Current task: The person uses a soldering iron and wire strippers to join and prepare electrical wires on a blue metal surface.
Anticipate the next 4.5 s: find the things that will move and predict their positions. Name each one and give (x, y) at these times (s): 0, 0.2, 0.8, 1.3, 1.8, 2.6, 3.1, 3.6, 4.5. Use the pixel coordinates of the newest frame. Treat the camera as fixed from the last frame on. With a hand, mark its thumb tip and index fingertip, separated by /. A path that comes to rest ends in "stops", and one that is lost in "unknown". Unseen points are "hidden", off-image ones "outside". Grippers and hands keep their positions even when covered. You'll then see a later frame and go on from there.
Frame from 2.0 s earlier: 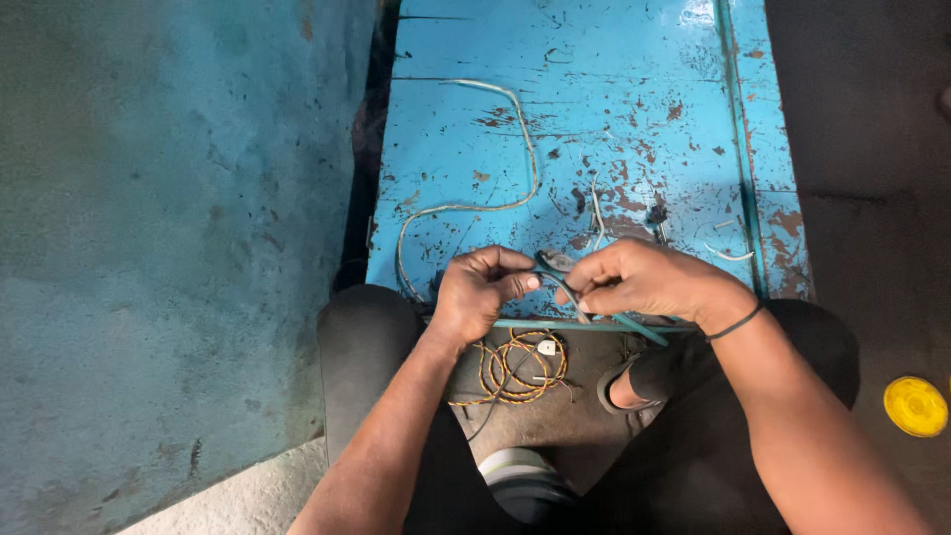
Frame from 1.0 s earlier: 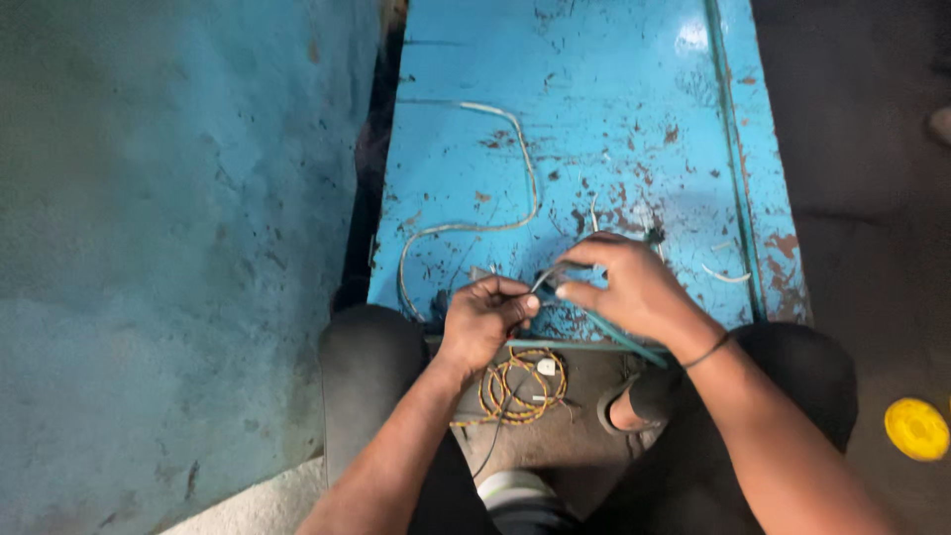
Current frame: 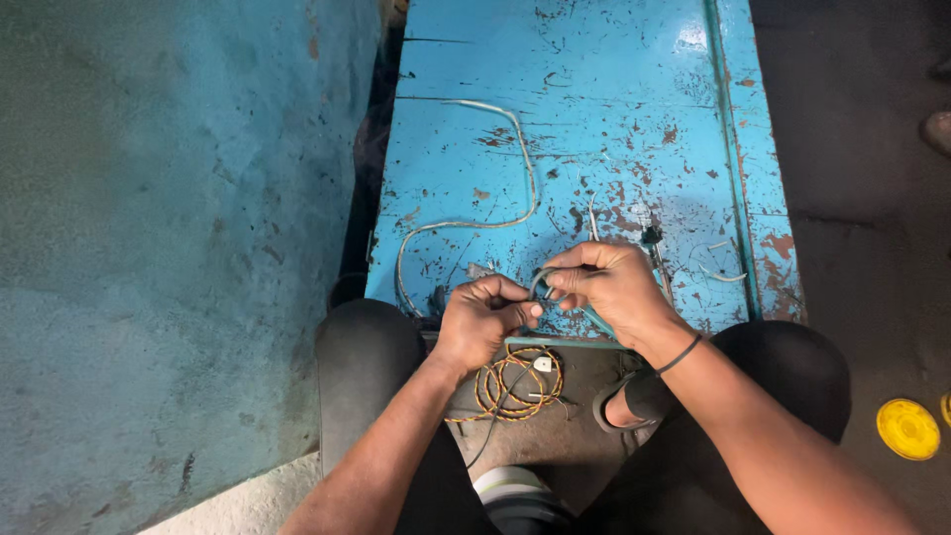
dark grey cable with red plastic sleeve: (535, 284) (531, 280) (529, 278) (528, 278) (524, 278) (525, 277) (523, 273) (541, 279) (553, 268)
left hand: (537, 309)/(531, 304) (532, 303)/(526, 298) (529, 300)/(523, 294) (529, 297)/(523, 293) (528, 299)/(520, 295) (527, 298)/(522, 294) (525, 291)/(518, 287) (537, 294)/(533, 291) (538, 277)/(533, 288)
right hand: (553, 278)/(550, 271) (552, 275)/(547, 268) (548, 276)/(547, 269) (547, 277)/(546, 270) (539, 280)/(545, 278) (541, 281)/(544, 272) (545, 277)/(548, 270) (573, 238)/(578, 229) (586, 230)/(590, 233)

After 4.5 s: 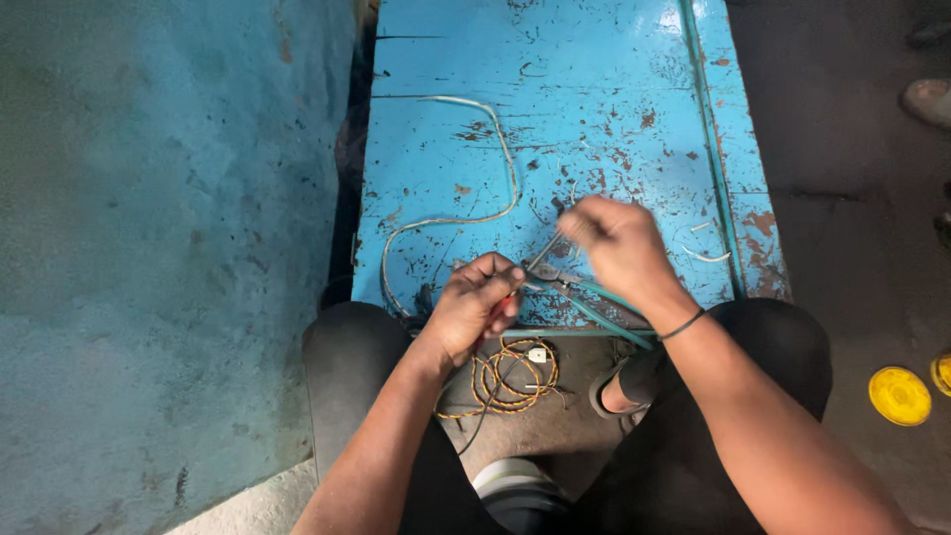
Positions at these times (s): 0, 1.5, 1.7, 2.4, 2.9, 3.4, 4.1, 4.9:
dark grey cable with red plastic sleeve: (533, 263) (525, 274) (523, 274) (518, 264) (510, 267) (504, 264) (502, 265) (488, 267)
left hand: (518, 272)/(514, 284) (510, 288)/(506, 287) (510, 283)/(506, 285) (510, 282)/(508, 279) (508, 289)/(503, 284) (505, 287)/(501, 284) (506, 285)/(501, 284) (492, 269)/(489, 267)
right hand: (564, 223)/(569, 226) (570, 251)/(559, 242) (574, 246)/(576, 238) (570, 246)/(566, 254) (543, 261)/(560, 264) (526, 271)/(539, 272) (524, 269)/(528, 270) (502, 285)/(508, 281)

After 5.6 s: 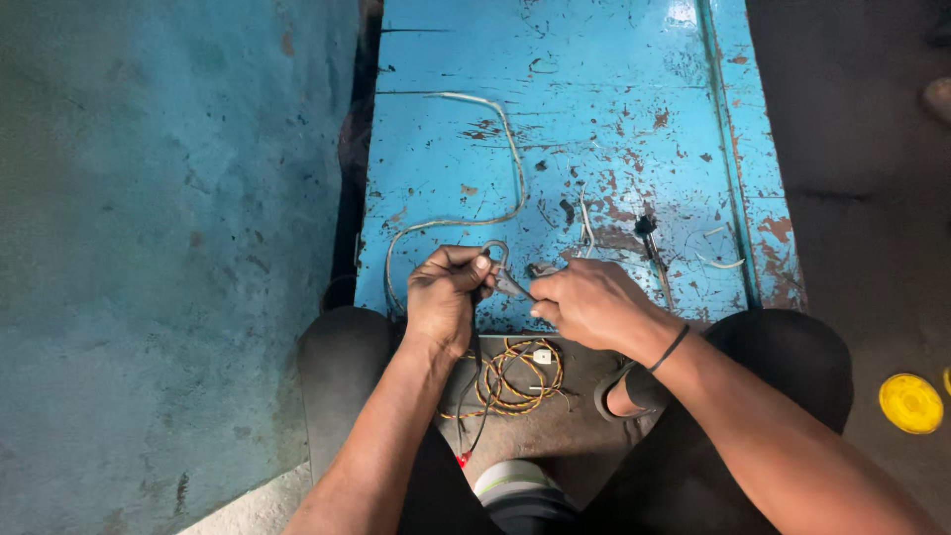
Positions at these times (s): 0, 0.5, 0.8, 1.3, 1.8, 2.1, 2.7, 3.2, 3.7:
dark grey cable with red plastic sleeve: (486, 273) (499, 274) (501, 282) (501, 291) (497, 283) (498, 290) (498, 303) (504, 287) (508, 285)
left hand: (484, 260)/(481, 257) (487, 236)/(530, 273) (488, 249)/(528, 263) (491, 261)/(521, 262) (482, 249)/(509, 250) (472, 246)/(510, 259) (505, 265)/(521, 268) (503, 271)/(520, 249) (512, 266)/(522, 258)
right hand: (535, 313)/(543, 305) (565, 262)/(564, 253) (565, 277)/(565, 274) (547, 288)/(553, 277) (548, 268)/(549, 257) (527, 275)/(524, 280) (546, 286)/(543, 263) (562, 254)/(555, 240) (562, 231)/(562, 227)

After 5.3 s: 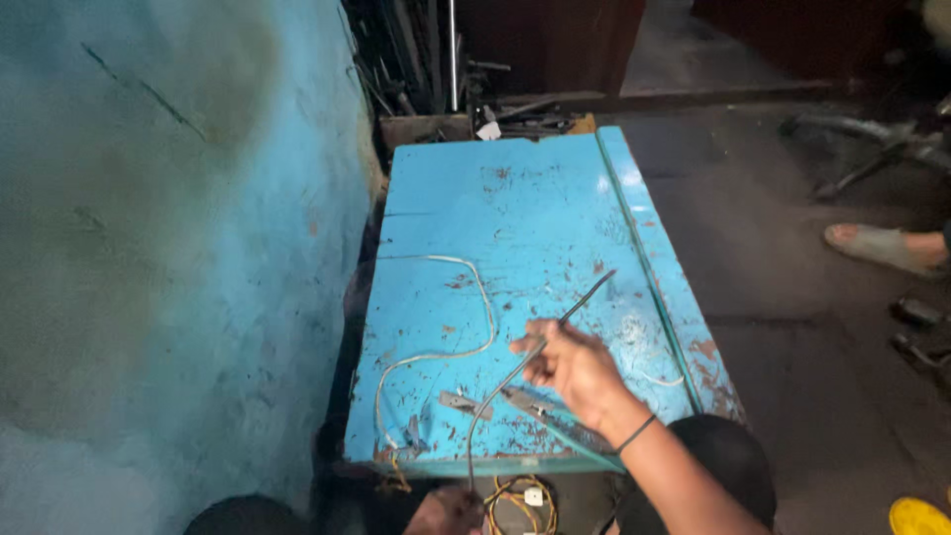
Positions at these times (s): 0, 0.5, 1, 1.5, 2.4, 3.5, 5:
dark grey cable with red plastic sleeve: (492, 395) (512, 374) (530, 364) (532, 411) (498, 415) (495, 418) (521, 383)
left hand: (481, 527)/(475, 532) (489, 504)/(485, 485) (501, 491)/(498, 478) (515, 437)/(520, 428) (492, 427)/(503, 405) (485, 410)/(500, 410) (489, 431)/(495, 452)
right hand: (552, 324)/(528, 333) (606, 288)/(588, 298) (621, 283)/(601, 291) (555, 355)/(535, 365) (511, 395)/(503, 391) (512, 387)/(506, 386) (536, 347)/(533, 341)

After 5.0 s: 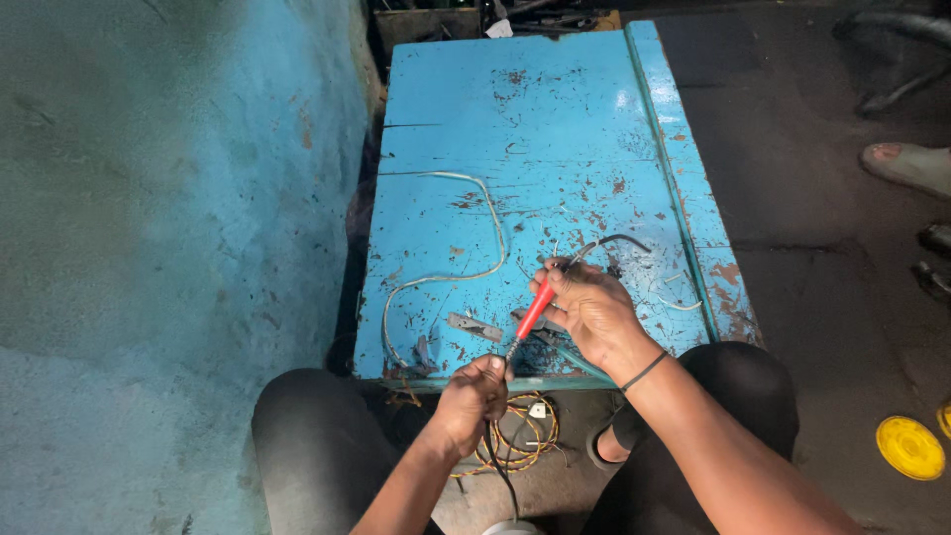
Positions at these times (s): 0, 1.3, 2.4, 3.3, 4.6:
left hand: (499, 359)/(506, 379) (519, 340)/(517, 369) (509, 347)/(518, 349) (511, 353)/(521, 364) (529, 357)/(530, 374)
right hand: (553, 272)/(549, 267) (551, 267)/(533, 275) (576, 242)/(561, 252) (559, 271)/(556, 266) (588, 232)/(561, 254)

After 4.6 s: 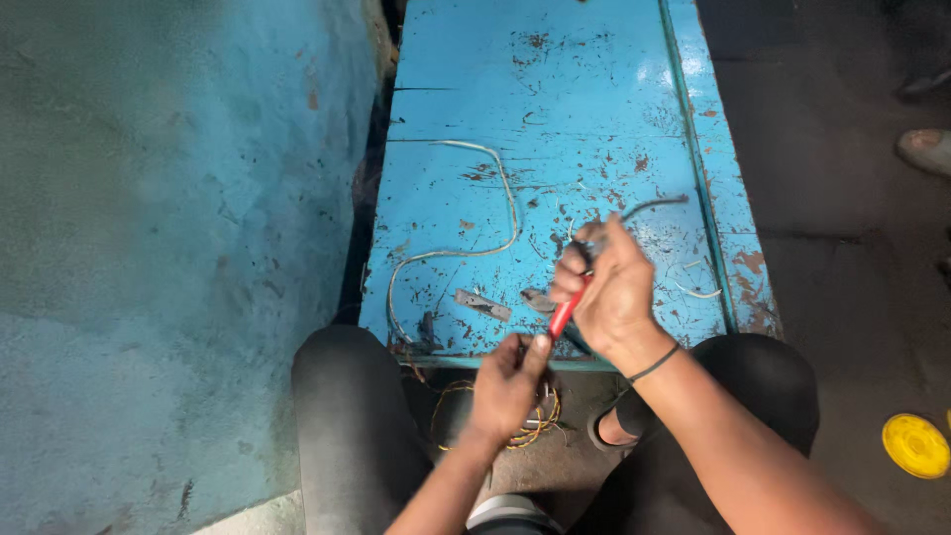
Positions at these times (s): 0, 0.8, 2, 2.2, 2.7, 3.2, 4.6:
dark grey cable with red plastic sleeve: (565, 311) (573, 314) (518, 324) (519, 328) (514, 323) (544, 282) (581, 276)
left hand: (542, 343)/(542, 360) (541, 389)/(539, 409) (517, 345)/(510, 338) (517, 348)/(511, 338) (519, 341)/(510, 326) (509, 345)/(501, 362) (549, 341)/(542, 377)
right hand: (617, 216)/(586, 238) (628, 225)/(592, 238) (546, 308)/(540, 299) (546, 312)/(540, 304) (532, 319)/(518, 301) (562, 263)/(547, 263) (607, 230)/(578, 242)

